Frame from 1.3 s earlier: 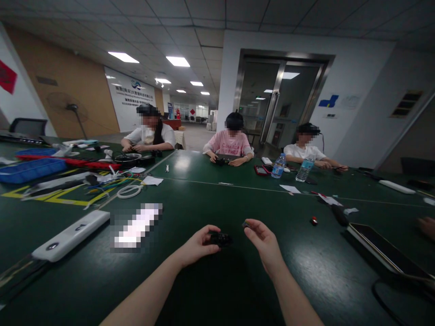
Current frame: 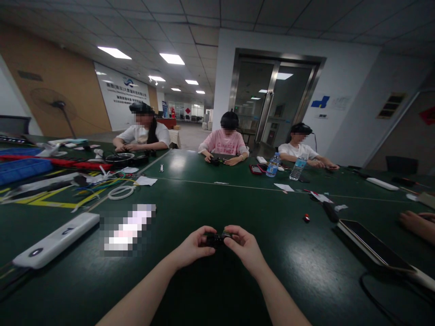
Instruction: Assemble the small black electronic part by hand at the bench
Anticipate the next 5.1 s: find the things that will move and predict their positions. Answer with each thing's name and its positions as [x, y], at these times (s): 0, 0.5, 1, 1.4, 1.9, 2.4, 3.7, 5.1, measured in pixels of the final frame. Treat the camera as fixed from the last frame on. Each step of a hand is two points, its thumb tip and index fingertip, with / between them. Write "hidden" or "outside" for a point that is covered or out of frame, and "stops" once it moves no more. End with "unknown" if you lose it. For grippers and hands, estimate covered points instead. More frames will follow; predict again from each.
tiny dark metallic component: [224, 235] [219, 243] [218, 241] [216, 246] [216, 247] [216, 248] [216, 245] [239, 224]
right hand: [225, 239]/[224, 231] [219, 250]/[217, 243] [221, 250]/[217, 236] [221, 255]/[217, 245] [219, 255]/[215, 243] [217, 255]/[214, 245] [218, 251]/[215, 244] [240, 228]/[239, 220]

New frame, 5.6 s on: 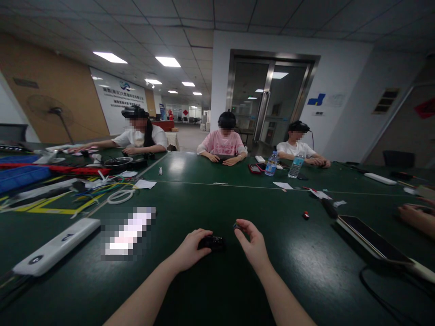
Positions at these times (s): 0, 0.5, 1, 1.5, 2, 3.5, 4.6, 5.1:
tiny dark metallic component: [236, 225] [226, 233] [219, 239] [216, 245] [217, 245] [217, 243] stops
right hand: [236, 229]/[236, 221] [228, 237]/[226, 228] [222, 243]/[219, 236] [217, 250]/[215, 243] [220, 253]/[215, 241] [218, 249]/[216, 241] [218, 249]/[216, 241] [218, 246]/[217, 240]

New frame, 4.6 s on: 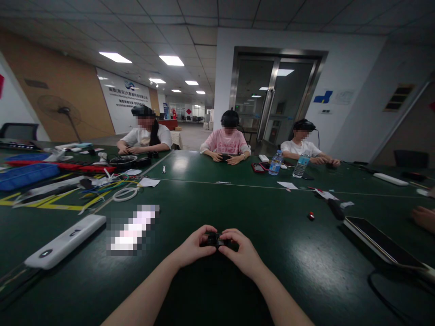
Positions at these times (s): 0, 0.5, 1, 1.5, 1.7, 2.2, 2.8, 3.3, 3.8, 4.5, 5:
tiny dark metallic component: [220, 242] [220, 240] [226, 234] [238, 224] [243, 222] [243, 222] [224, 235] [219, 241] [220, 240] [219, 245] [219, 244]
right hand: [221, 248]/[219, 240] [221, 245]/[219, 239] [229, 238]/[227, 230] [240, 229]/[239, 219] [245, 226]/[243, 216] [244, 226]/[243, 217] [225, 239]/[223, 232] [220, 246]/[217, 239] [222, 250]/[218, 236] [223, 253]/[218, 242] [221, 251]/[218, 242]

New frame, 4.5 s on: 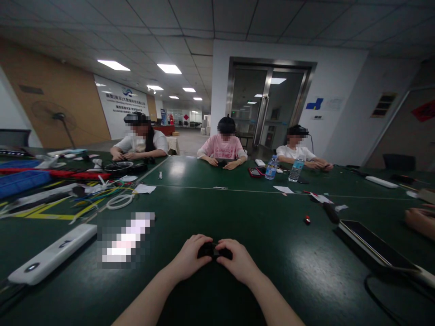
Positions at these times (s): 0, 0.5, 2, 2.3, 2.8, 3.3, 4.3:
tiny dark metallic component: [216, 253] [216, 252] [216, 252] [216, 251] [216, 249] [229, 235] [239, 230]
right hand: [219, 261]/[215, 250] [218, 259]/[214, 249] [218, 258]/[215, 250] [218, 257]/[214, 250] [219, 254]/[216, 246] [230, 240]/[228, 230] [239, 235]/[238, 226]

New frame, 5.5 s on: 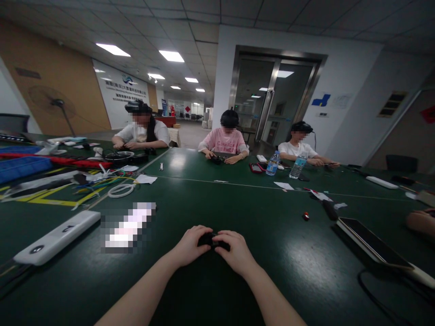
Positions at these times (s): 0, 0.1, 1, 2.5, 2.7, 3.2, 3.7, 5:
tiny dark metallic component: [215, 243] [215, 242] [216, 240] [218, 237] [221, 233] [233, 223] [240, 221] [215, 243]
right hand: [218, 249]/[212, 239] [218, 249]/[213, 238] [218, 247]/[215, 236] [219, 243]/[217, 235] [223, 237]/[220, 230] [234, 227]/[233, 218] [242, 224]/[240, 218] [218, 248]/[214, 241]

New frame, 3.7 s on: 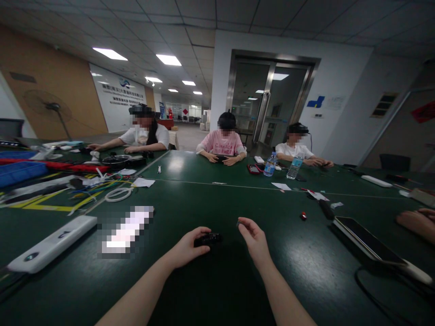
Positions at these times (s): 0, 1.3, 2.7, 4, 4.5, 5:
tiny dark metallic component: [238, 223] [214, 245] [214, 245] [214, 245] [215, 242] [223, 233]
right hand: [240, 226]/[238, 219] [216, 251]/[212, 243] [216, 253]/[212, 241] [215, 252]/[213, 244] [216, 249]/[214, 242] [226, 236]/[224, 229]

